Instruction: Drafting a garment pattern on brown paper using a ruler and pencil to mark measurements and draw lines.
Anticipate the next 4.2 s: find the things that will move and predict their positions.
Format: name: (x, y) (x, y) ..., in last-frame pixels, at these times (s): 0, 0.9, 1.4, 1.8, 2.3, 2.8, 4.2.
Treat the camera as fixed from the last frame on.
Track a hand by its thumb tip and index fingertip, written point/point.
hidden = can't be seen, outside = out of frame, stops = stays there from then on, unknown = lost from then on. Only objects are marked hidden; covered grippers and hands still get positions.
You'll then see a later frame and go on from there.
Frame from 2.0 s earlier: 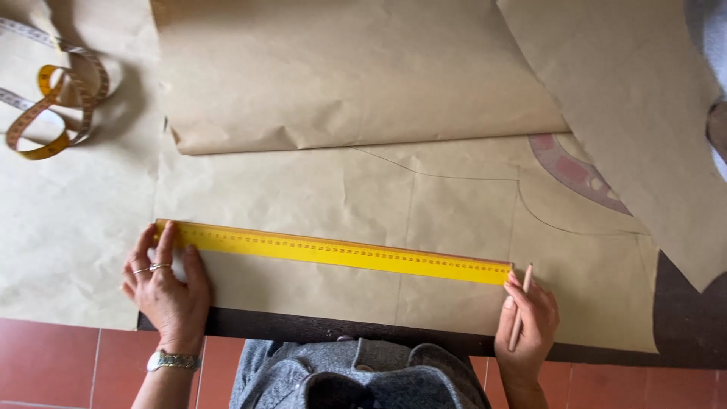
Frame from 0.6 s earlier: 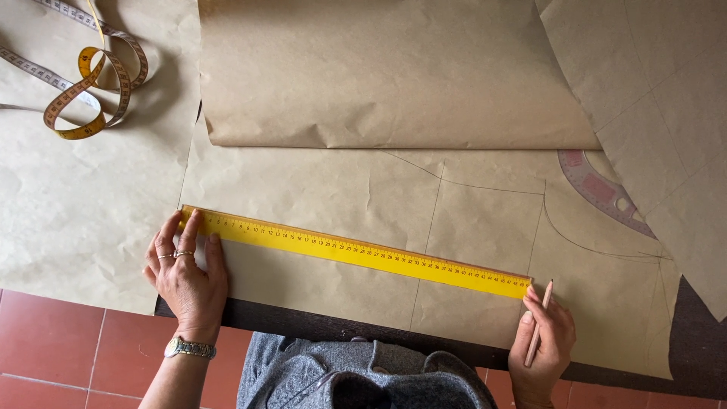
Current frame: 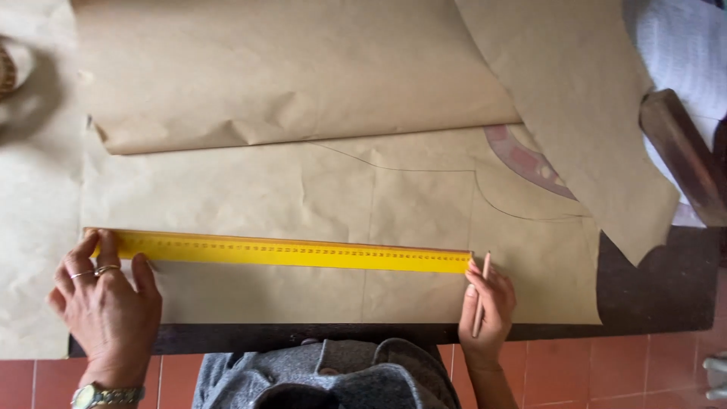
wooden pencil: (480, 294) (483, 295) (417, 267) (126, 205) (117, 208) (304, 229) (513, 247)
left hand: (145, 260)/(107, 233) (215, 260)/(109, 229) (232, 253)/(120, 226) (239, 252)/(134, 228) (243, 254)/(138, 226) (238, 264)/(129, 235) (222, 259)/(114, 234)
right hand: (474, 288)/(467, 273) (474, 289)/(469, 274) (395, 256)/(385, 238) (100, 214)/(100, 208) (96, 212)/(97, 210) (290, 232)/(287, 234) (499, 245)/(490, 248)

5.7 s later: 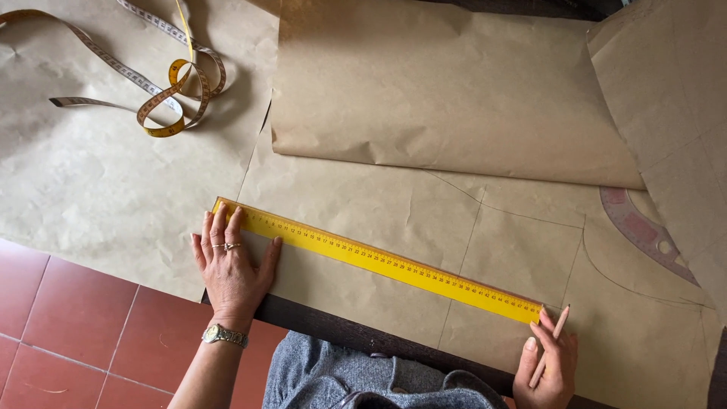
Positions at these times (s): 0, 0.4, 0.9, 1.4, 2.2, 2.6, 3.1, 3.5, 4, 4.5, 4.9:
wooden pencil: (550, 347) (550, 344) (550, 344) (550, 344) (551, 346) (497, 286) (274, 207) (268, 209) (287, 207) (514, 304) (569, 362)
left hand: (277, 241)/(241, 210) (280, 242)/(240, 210) (279, 242)/(239, 210) (278, 241)/(239, 209) (280, 241)/(241, 210) (284, 241)/(242, 210) (290, 238)/(247, 207) (288, 238)/(247, 207) (288, 241)/(247, 209) (280, 240)/(248, 208) (337, 262)/(338, 231)
right hand: (533, 340)/(534, 326) (534, 341)/(533, 325) (534, 342)/(530, 326) (533, 341)/(530, 326) (535, 343)/(534, 327) (480, 280)/(472, 256) (260, 209)/(253, 202) (254, 210)/(244, 206) (270, 203)/(269, 211) (500, 309)/(486, 292) (546, 365)/(537, 341)

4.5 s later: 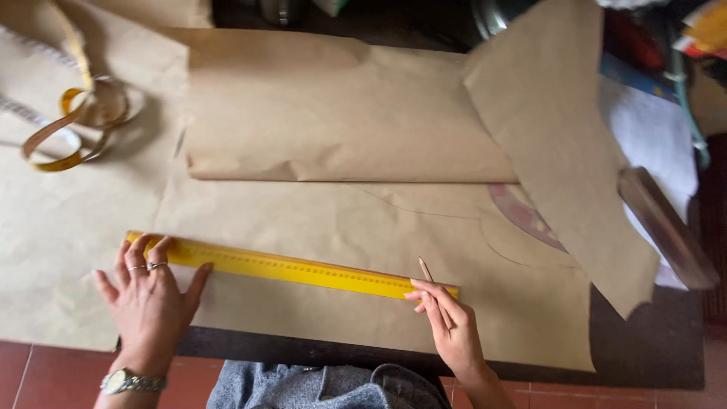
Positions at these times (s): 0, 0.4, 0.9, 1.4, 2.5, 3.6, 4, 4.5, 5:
yellow ruler: (301, 272) (297, 271) (335, 336) (433, 285) (389, 408) outside outside outside outside
wooden pencil: (435, 291) (483, 332) (421, 353) (523, 350) (702, 384) (691, 320) (685, 322) (694, 315) (617, 320)
left hand: (209, 269)/(170, 241) (274, 282)/(271, 252) (323, 319)/(292, 317) (406, 302)/(400, 302) (369, 371)/(372, 370) outside outside outside outside
right hand: (424, 298)/(412, 285) (466, 338)/(457, 319) (382, 380)/(405, 340) (487, 358)/(502, 338) (705, 386)/(673, 360) (682, 322)/(667, 315) (676, 323)/(659, 316) (686, 318)/(666, 309) (611, 323)/(592, 310)

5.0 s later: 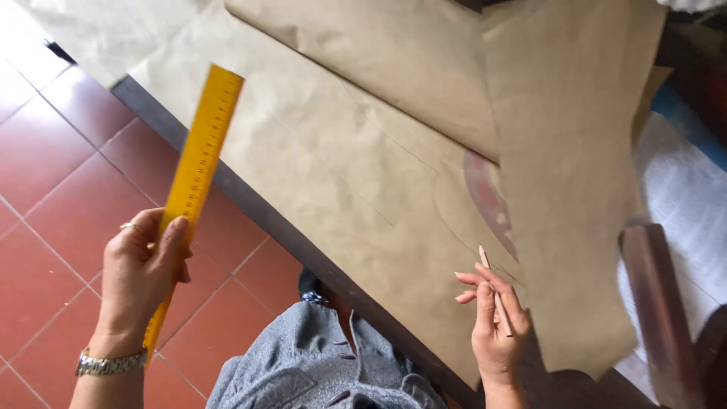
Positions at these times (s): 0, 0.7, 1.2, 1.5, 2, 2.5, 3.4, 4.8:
yellow ruler: (182, 216) (191, 240) (313, 235) (342, 241) (349, 243) (323, 216) (285, 212) (230, 31)
wooden pencil: (495, 291) (382, 236) (416, 292) (441, 313) (444, 317) (416, 283) (411, 245) (370, 150)
left hand: (187, 225)/(189, 226) (251, 234)/(236, 237) (315, 255)/(328, 223) (314, 234)/(331, 211) (323, 235)/(337, 211) (330, 238)/(344, 216) (346, 236)/(354, 228) (271, 59)/(278, 58)
right hand: (487, 289)/(478, 272) (364, 253)/(365, 227) (387, 303)/(405, 274) (412, 314)/(427, 293) (413, 320)/(435, 297) (387, 287)/(409, 266) (377, 262)/(395, 226) (368, 155)/(375, 138)

